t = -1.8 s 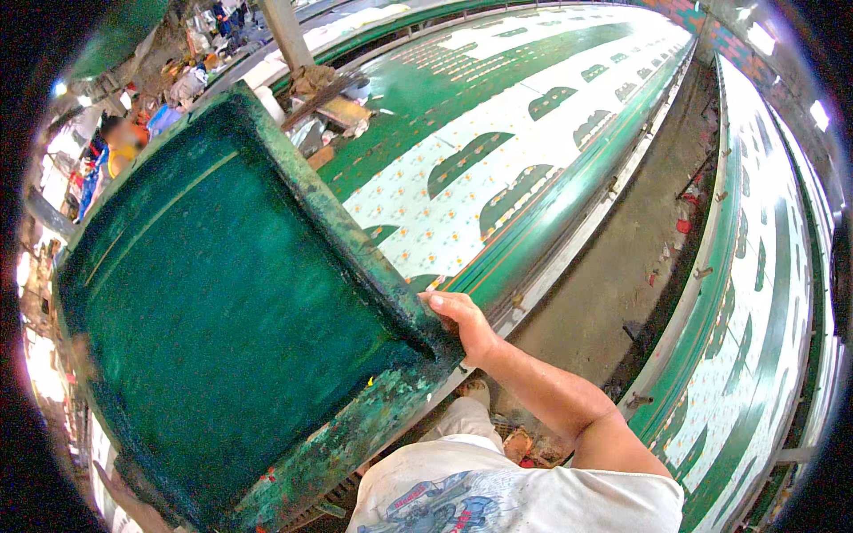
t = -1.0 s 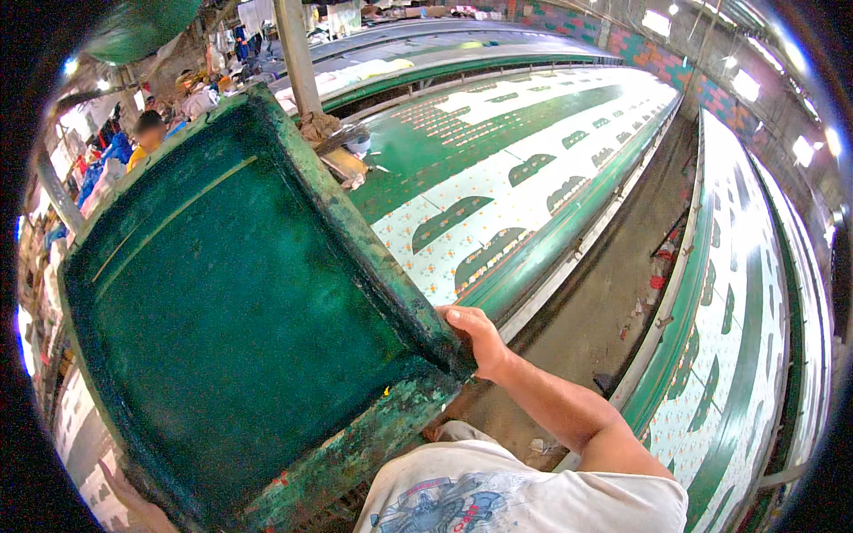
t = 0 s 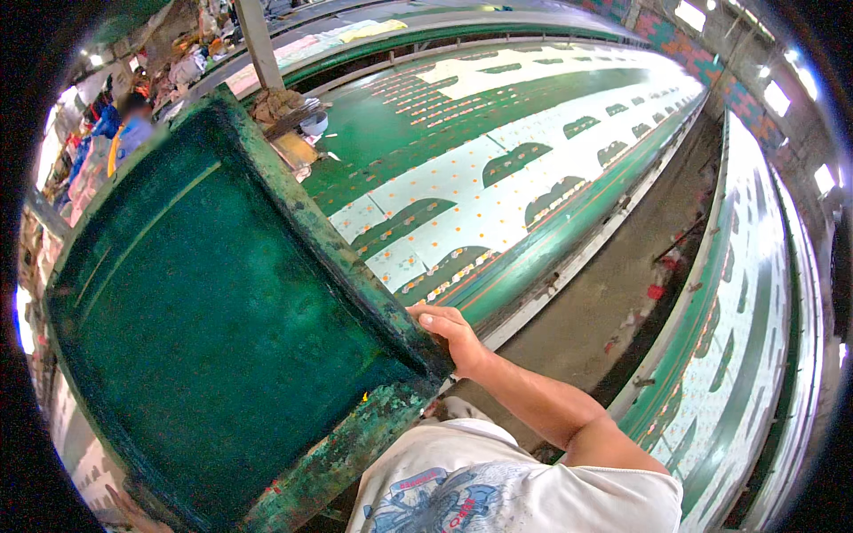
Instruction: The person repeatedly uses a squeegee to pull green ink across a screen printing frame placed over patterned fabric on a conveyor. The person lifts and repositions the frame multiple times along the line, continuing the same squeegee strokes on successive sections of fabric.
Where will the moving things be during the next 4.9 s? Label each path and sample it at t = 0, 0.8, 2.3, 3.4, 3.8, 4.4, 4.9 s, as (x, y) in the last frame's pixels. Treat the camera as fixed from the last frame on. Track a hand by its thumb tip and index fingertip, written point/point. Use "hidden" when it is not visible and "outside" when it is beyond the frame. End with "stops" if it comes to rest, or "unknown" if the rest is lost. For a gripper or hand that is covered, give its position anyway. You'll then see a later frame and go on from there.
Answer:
green screen printing frame: (227, 320) (379, 212) (457, 213) stops
paint-stained squeegee: (340, 453) (461, 312) (526, 266) (495, 248) (441, 183) (424, 164) (420, 161)
left hand: (109, 486)/(109, 471) (194, 357)/(191, 347) (349, 269)/(353, 280) (359, 270)/(358, 274) (353, 282)/(355, 286) stops
right hand: (423, 322)/(398, 322) (518, 211)/(517, 218) (555, 261)/(540, 255) (520, 241)/(498, 235) (458, 179)/(438, 177) (438, 160)/(424, 158) (432, 160)/(422, 157)

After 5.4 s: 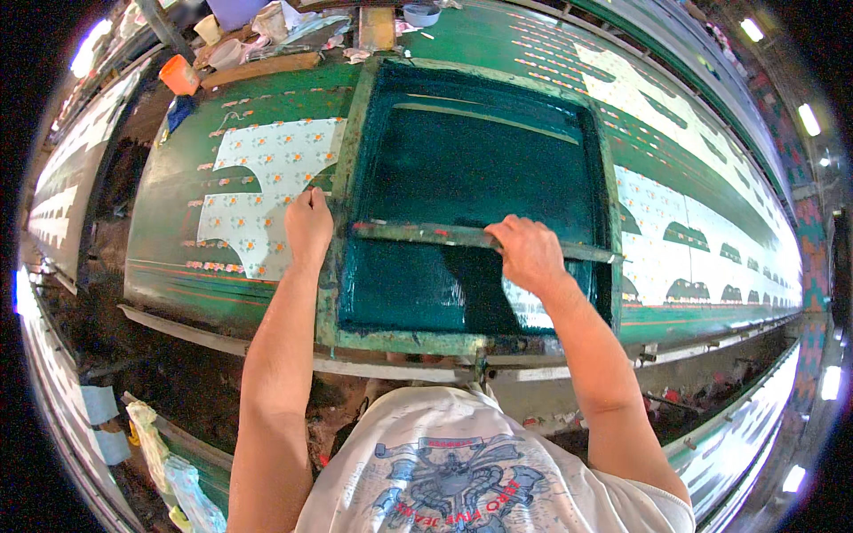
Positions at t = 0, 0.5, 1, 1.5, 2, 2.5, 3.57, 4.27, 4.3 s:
green screen printing frame: (480, 203) (480, 203) (479, 209) (483, 204) (489, 207) (566, 207) (684, 241) (697, 255) (696, 255)
paint-stained squeegee: (482, 239) (477, 327) (446, 322) (480, 334) (488, 340) (544, 336) (705, 325) (682, 328) (709, 324)
left hand: (317, 187)/(319, 200) (320, 186)/(320, 188) (293, 189)/(287, 199) (291, 193)/(285, 203) (291, 185)/(287, 219) (298, 163)/(294, 162) (658, 223)/(640, 223) (665, 232)/(654, 242) (664, 231)/(653, 241)
right hand: (505, 246)/(493, 234) (480, 341)/(482, 313) (611, 313)/(618, 299) (607, 318)/(602, 310) (625, 324)/(614, 317) (681, 306)/(664, 300) (732, 306)/(726, 306) (717, 337)/(719, 324) (711, 342)/(713, 330)

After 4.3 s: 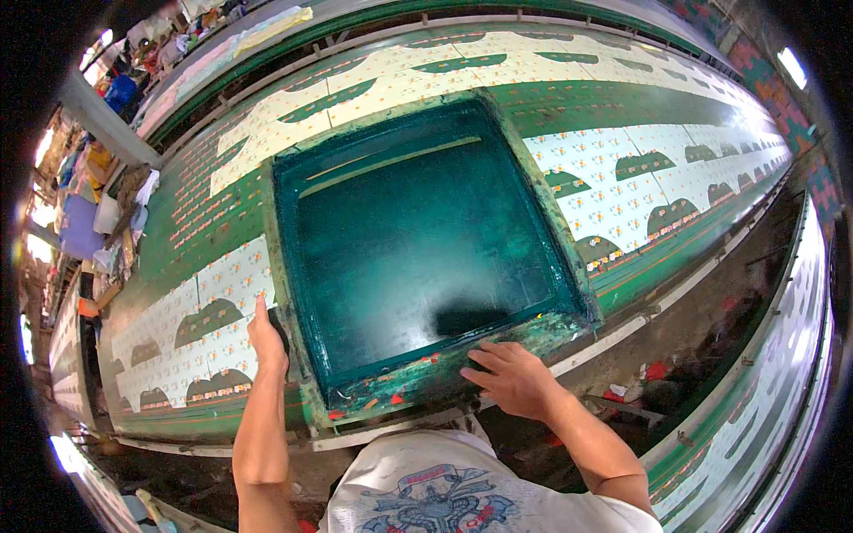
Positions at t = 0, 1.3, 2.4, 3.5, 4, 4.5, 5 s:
paint-stained squeegee: (456, 365) (413, 278) (377, 159) (439, 333) (454, 360) (445, 358) (464, 366)
left hand: (257, 297)/(279, 304) (275, 294)/(272, 292) (266, 306)/(259, 308) (278, 297)/(279, 292) (272, 296)/(274, 289) (255, 307)/(256, 322) (255, 311)/(265, 328)
right hand: (484, 390)/(468, 372) (438, 281)/(409, 268) (391, 160)/(377, 156) (461, 331)/(442, 323) (448, 388)/(447, 349) (573, 285)/(573, 258) (578, 246)/(570, 233)

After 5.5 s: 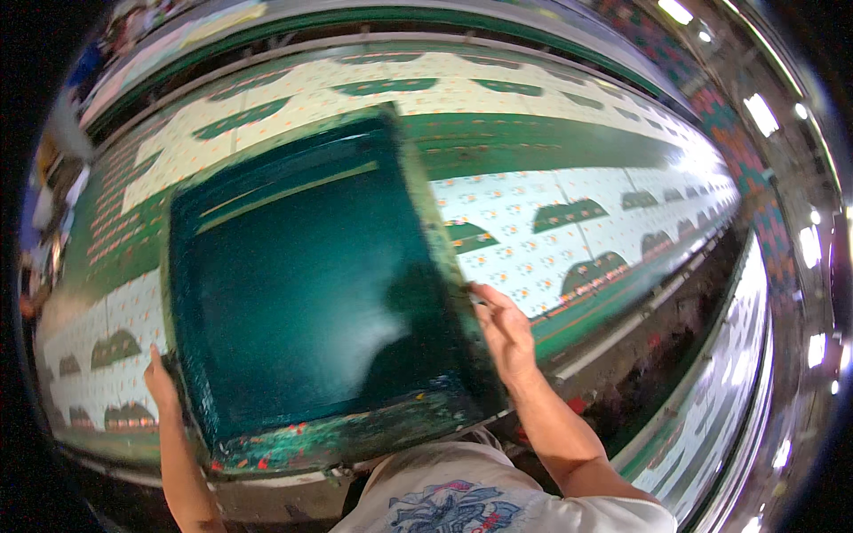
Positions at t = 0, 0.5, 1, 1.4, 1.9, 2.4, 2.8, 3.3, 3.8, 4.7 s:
green screen printing frame: (313, 286) (388, 259) (528, 218) (560, 212) (575, 212) (578, 221) stops
paint-stained squeegee: (346, 433) (424, 403) (583, 316) (623, 294) (635, 287) (604, 303) (625, 280) (624, 292) (597, 217) (570, 158)
left hand: (151, 346)/(169, 371) (157, 322)/(187, 326) (361, 244)/(377, 261) (479, 237)/(467, 249) (510, 239)/(496, 245) (512, 237)/(502, 250) (521, 232)/(515, 255) (529, 232)/(520, 244) (525, 240)/(514, 247) (524, 250)/(510, 254)
right hand: (508, 311)/(478, 286) (556, 268)/(534, 242) (637, 226)/(623, 214) (656, 223)/(645, 215) (664, 223)/(650, 216) (645, 299)/(640, 287) (632, 280)/(622, 274) (637, 288)/(624, 281) (603, 221)/(592, 211) (578, 159)/(567, 153)

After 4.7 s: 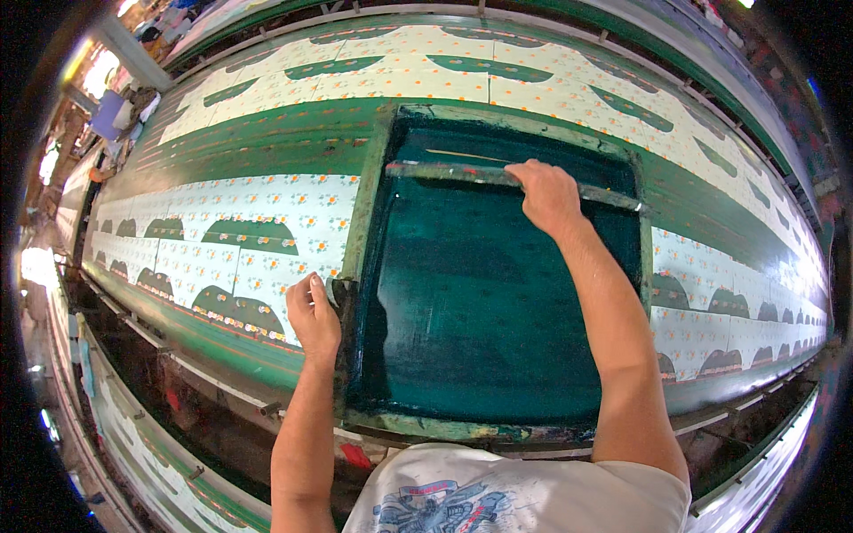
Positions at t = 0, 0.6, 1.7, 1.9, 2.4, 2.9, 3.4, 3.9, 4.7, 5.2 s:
green screen printing frame: (504, 270) (504, 270) (504, 270) (504, 270) (514, 273) (524, 277) (608, 287) (697, 290) (724, 301) (710, 306)
paint-stained squeegee: (513, 180) (522, 240) (510, 427) (516, 428) (517, 420) (528, 429) (631, 430) (724, 394) (749, 388) (716, 388)
left hand: (314, 278)/(315, 276) (319, 270)/(317, 270) (319, 259)/(318, 250) (309, 260)/(303, 266) (304, 261)/(300, 273) (302, 253)/(303, 280) (345, 231)/(375, 250) (573, 251)/(542, 248) (687, 310)/(658, 300) (673, 301)/(649, 308)
right hand: (529, 185)/(511, 171) (519, 248)/(507, 234) (491, 446)/(494, 425) (609, 414)/(623, 399) (616, 399)/(612, 390) (642, 407)/(629, 400) (704, 392)/(687, 386) (750, 365)/(739, 366) (759, 368)/(752, 369) (739, 402)/(745, 390)

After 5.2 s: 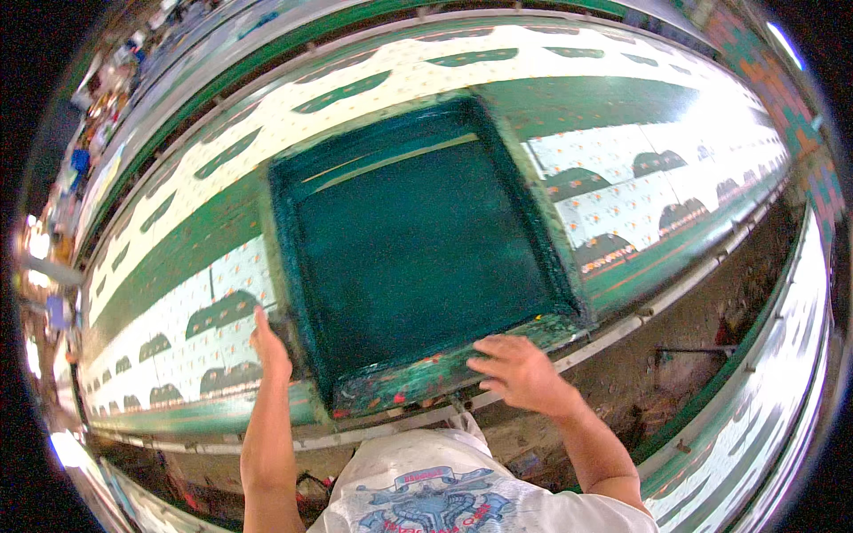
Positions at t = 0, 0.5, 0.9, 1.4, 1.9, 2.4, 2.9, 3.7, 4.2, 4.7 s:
paint-stained squeegee: (456, 365) (433, 351) (433, 376) (399, 275) (376, 178) (367, 162) (379, 183) (438, 357) (456, 367) (472, 364)
left hand: (255, 309)/(270, 319) (270, 302)/(294, 323) (275, 300)/(293, 313) (276, 307)/(288, 313) (269, 318)/(271, 317) (266, 321)/(268, 321) (265, 317)/(271, 320) (266, 309)/(272, 310) (273, 306)/(274, 310) (262, 321)/(261, 327)
right hand: (488, 383)/(474, 364) (462, 351)/(441, 339) (468, 372)/(439, 358) (424, 274)/(397, 263) (394, 181)/(370, 174) (380, 164)/(365, 159) (385, 189)/(376, 182) (458, 354)/(435, 343) (457, 397)/(451, 370) (537, 358)/(533, 349)

